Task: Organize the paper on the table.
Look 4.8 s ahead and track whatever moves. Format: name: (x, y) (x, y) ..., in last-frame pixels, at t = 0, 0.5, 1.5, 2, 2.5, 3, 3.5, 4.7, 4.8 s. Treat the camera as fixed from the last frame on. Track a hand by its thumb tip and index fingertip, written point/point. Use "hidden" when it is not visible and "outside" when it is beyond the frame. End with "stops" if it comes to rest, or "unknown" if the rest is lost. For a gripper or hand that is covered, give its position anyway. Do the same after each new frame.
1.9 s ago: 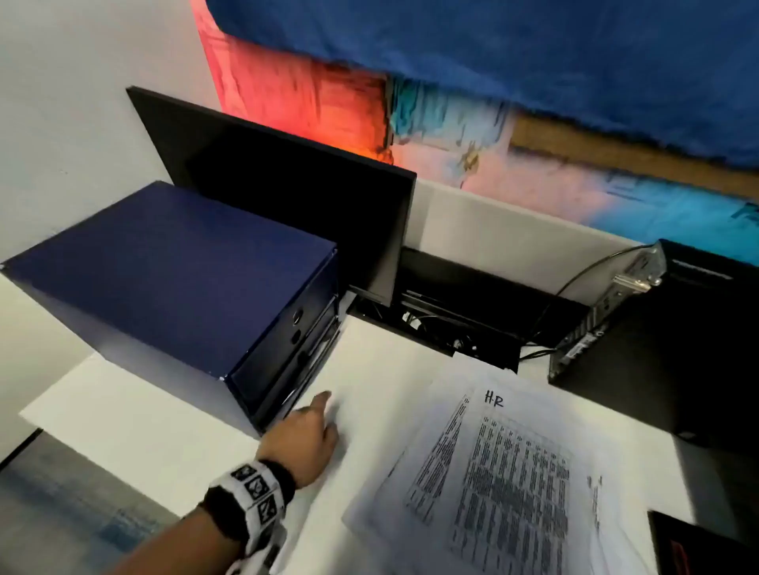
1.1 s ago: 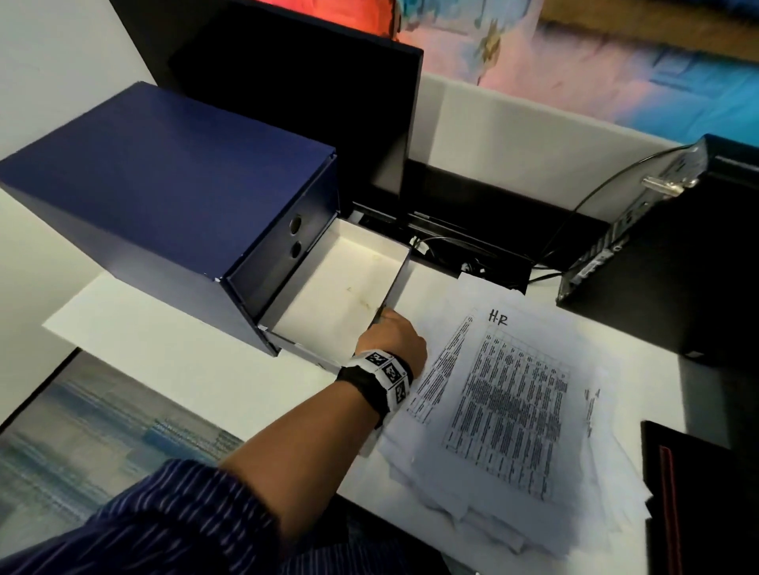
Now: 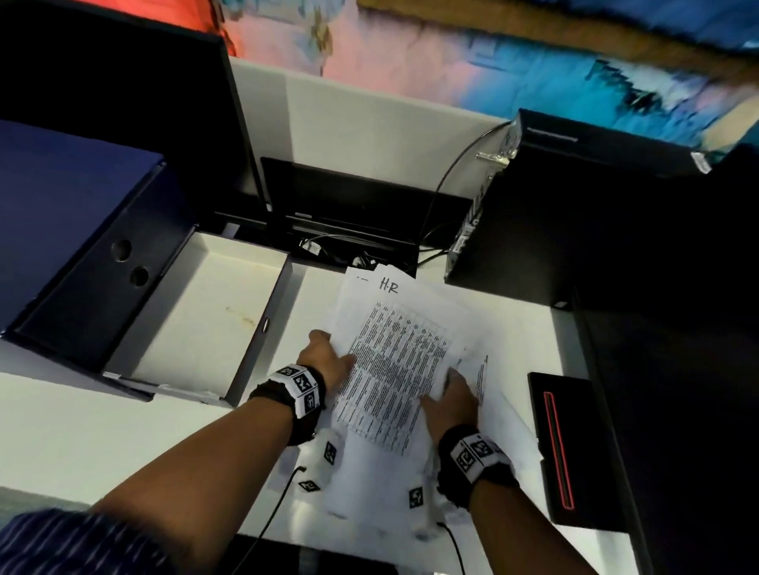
stack of printed papers: (391, 373) (386, 378) (314, 292) (327, 322) (359, 377) (385, 375) (355, 322) (357, 346) (346, 337)
sheaf of papers headed Task List: hidden hidden (405, 380) (424, 369) (494, 242) hidden hidden hidden hidden
sheaf of papers headed I.T.: hidden hidden hidden hidden hidden hidden (446, 354) (516, 252) (478, 280)
left hand: (356, 353)/(325, 337) (354, 351)/(334, 340) (286, 264)/(274, 255) (294, 292)/(283, 287) (343, 350)/(329, 336) (330, 320)/(313, 334) (317, 309)/(307, 292) (339, 340)/(327, 331) (338, 346)/(330, 336)
right hand: (425, 395)/(448, 372) (436, 391)/(447, 357) (412, 388)/(465, 380) (458, 368)/(470, 362) (563, 251)/(578, 238) (429, 363)/(457, 339) (430, 378)/(472, 374) (560, 263)/(580, 256) (526, 287)/(544, 279)

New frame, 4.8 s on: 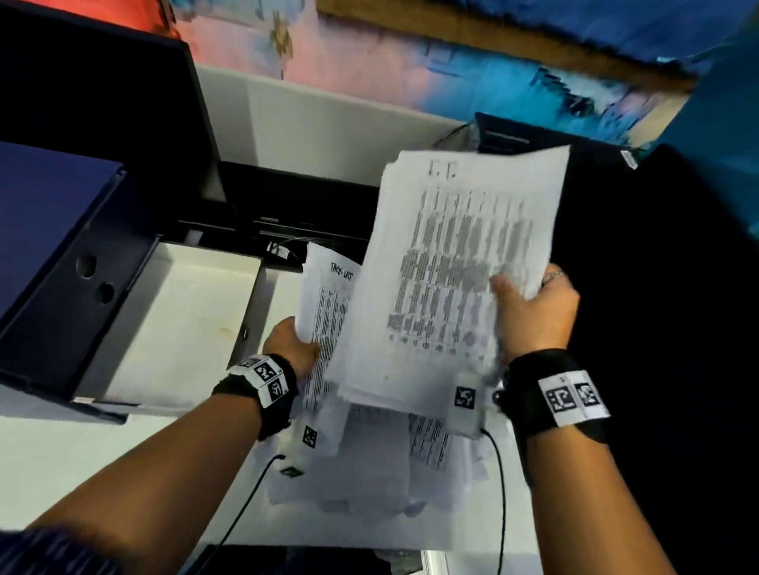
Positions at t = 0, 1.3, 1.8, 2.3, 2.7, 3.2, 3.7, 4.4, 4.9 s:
stack of printed papers: (326, 338) (359, 337) (362, 219) (373, 233) (380, 290) (304, 201) (285, 196) (317, 304) (314, 286)
sheaf of papers headed Task List: hidden hidden (342, 410) (342, 410) (342, 410) (342, 410) (347, 395) (414, 338) (406, 291)
left hand: (320, 348)/(310, 339) (312, 330)/(310, 319) (297, 228)/(300, 214) (305, 254)/(298, 269) (334, 289)/(325, 286) (262, 205)/(243, 196) (244, 197)/(226, 185) (284, 289)/(267, 291) (293, 334)/(292, 345)
right hand: (494, 276)/(509, 268) (381, 346)/(436, 326) (405, 255)/(420, 265) (422, 271)/(424, 301) (398, 329)/(421, 325) (420, 389)/(441, 382) (389, 388)/(448, 358) (481, 304)/(487, 303) (482, 279)/(493, 262)

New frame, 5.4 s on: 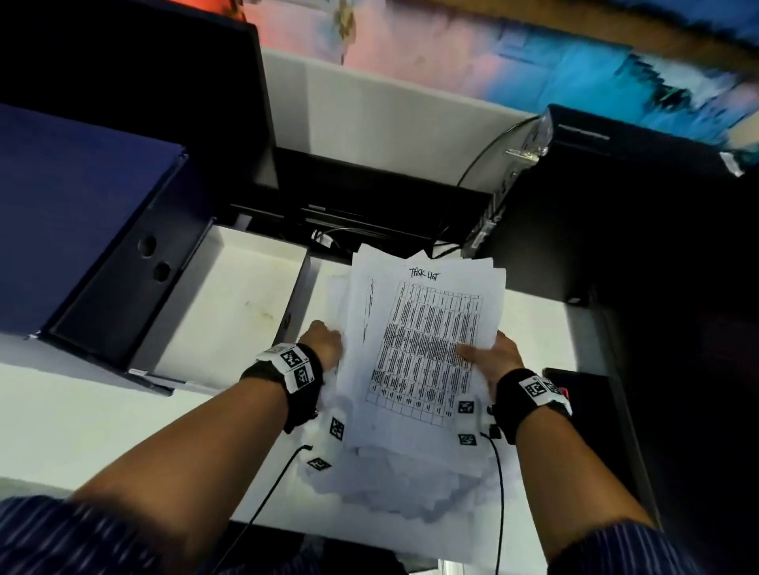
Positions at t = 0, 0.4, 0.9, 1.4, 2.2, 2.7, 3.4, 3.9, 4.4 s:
stack of printed papers: (417, 350) (393, 365) (419, 288) (426, 279) (427, 290) (379, 207) (354, 189) (384, 328) (367, 345)
left hand: (332, 332)/(324, 336) (356, 327)/(330, 330) (365, 256)/(362, 247) (378, 242)/(352, 204) (392, 303)/(368, 300) (335, 213)/(320, 243) (318, 197)/(298, 230) (358, 309)/(336, 315) (358, 338)/(333, 340)
right hand: (455, 351)/(469, 338) (432, 357)/(451, 325) (465, 296)/(493, 290) (467, 298)/(487, 292) (435, 331)/(466, 322) (392, 386)/(465, 367) (437, 387)/(472, 343) (520, 327)/(536, 318) (510, 317)/(529, 313)

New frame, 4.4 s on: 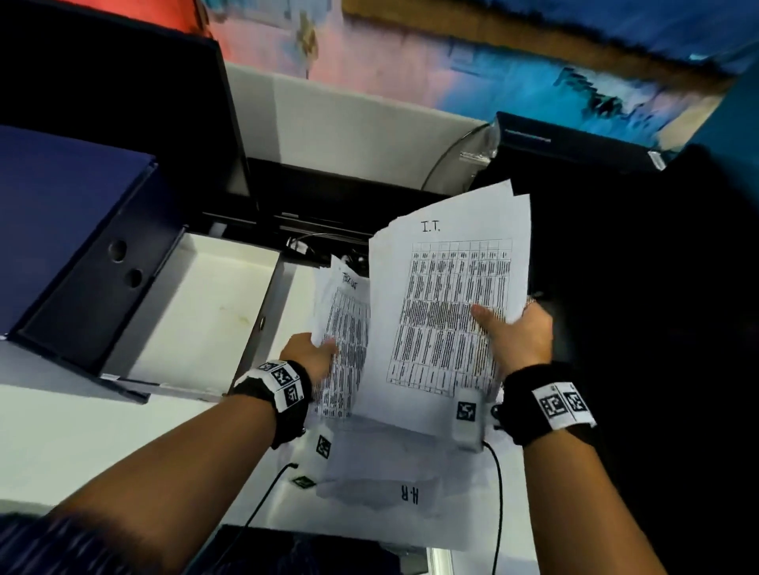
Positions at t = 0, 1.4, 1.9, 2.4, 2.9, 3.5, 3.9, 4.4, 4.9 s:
stack of printed papers: (342, 344) (317, 233) (348, 315) (400, 342) (375, 352) (378, 246) (383, 272) (379, 226) (347, 195)
left hand: (332, 336)/(309, 341) (276, 211)/(277, 194) (310, 284)/(314, 266) (322, 325)/(317, 344) (337, 339)/(327, 325) (342, 254)/(324, 243) (359, 282)/(331, 254) (333, 233)/(329, 248) (303, 186)/(289, 220)
right hand: (471, 306)/(487, 301) (388, 375)/(447, 376) (473, 311)/(487, 316) (449, 315)/(466, 302) (398, 351)/(445, 334) (414, 278)/(428, 267) (413, 279)/(443, 263) (355, 369)/(431, 366) (403, 381)/(437, 348)

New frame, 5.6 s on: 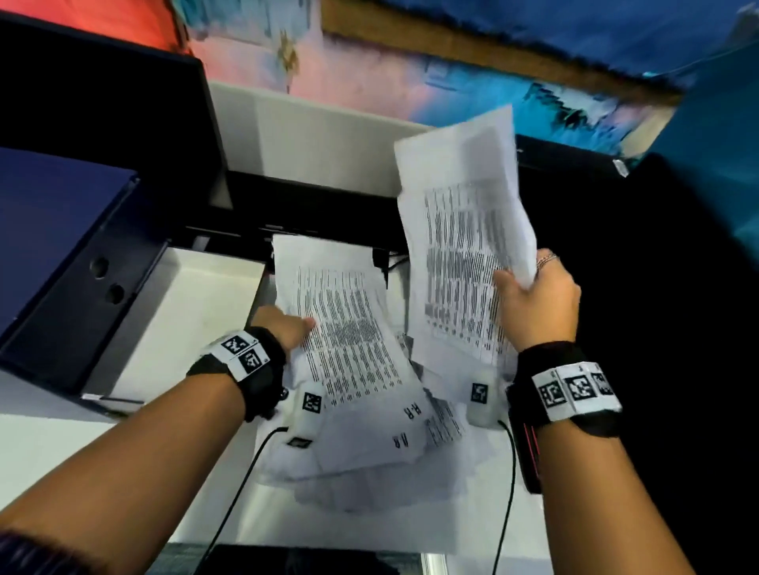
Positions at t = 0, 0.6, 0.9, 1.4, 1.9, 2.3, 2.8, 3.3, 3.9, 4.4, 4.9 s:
stack of printed papers: (346, 338) (358, 366) (340, 351) (295, 250) (292, 255) (292, 253) (291, 252) (336, 330) (358, 364) (368, 272) (360, 278)
left hand: (313, 317)/(281, 324) (324, 326)/(302, 330) (304, 324)/(302, 308) (257, 233)/(244, 208) (263, 238)/(246, 209) (260, 238)/(245, 209) (258, 237)/(243, 208) (296, 307)/(295, 293) (325, 328)/(291, 326) (312, 274)/(304, 240) (331, 272)/(300, 240)
right hand: (498, 269)/(515, 269) (410, 376)/(408, 346) (405, 370)/(436, 355) (402, 384)/(443, 374) (431, 371)/(449, 360) (395, 389)/(444, 378) (399, 389)/(443, 371) (492, 291)/(502, 279) (402, 367)/(418, 344) (406, 291)/(425, 281) (389, 290)/(414, 274)

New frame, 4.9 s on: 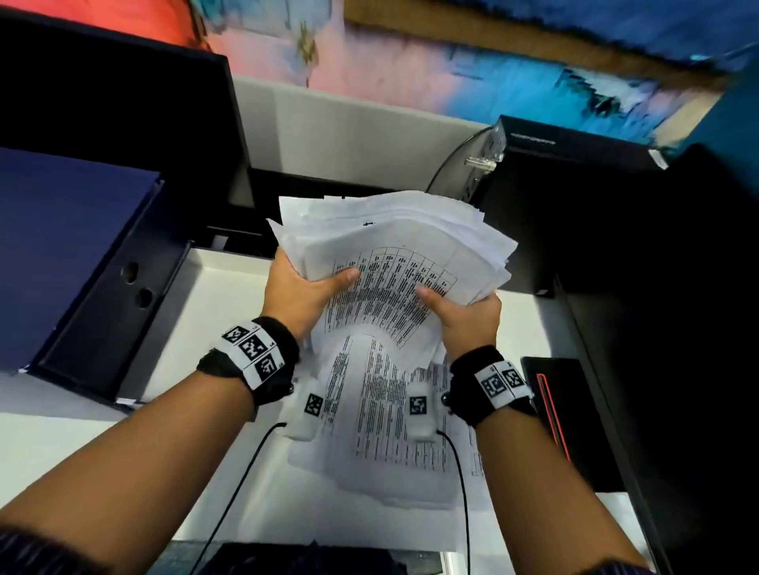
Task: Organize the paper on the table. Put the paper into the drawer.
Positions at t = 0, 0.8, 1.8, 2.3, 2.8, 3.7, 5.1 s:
stack of printed papers: (389, 279) (354, 216) (334, 328) (379, 360) (323, 215) (355, 337) (390, 354)
left hand: (361, 274)/(326, 241) (311, 216)/(300, 230) (338, 350)/(325, 360) (351, 347)/(340, 338) (291, 210)/(276, 186) (322, 322)/(315, 320) (357, 320)/(319, 308)
right hand: (419, 291)/(443, 273) (401, 389)/(470, 367) (488, 304)/(508, 294) (446, 370)/(461, 365) (367, 382)/(446, 364) (470, 301)/(495, 275) (428, 336)/(449, 310)

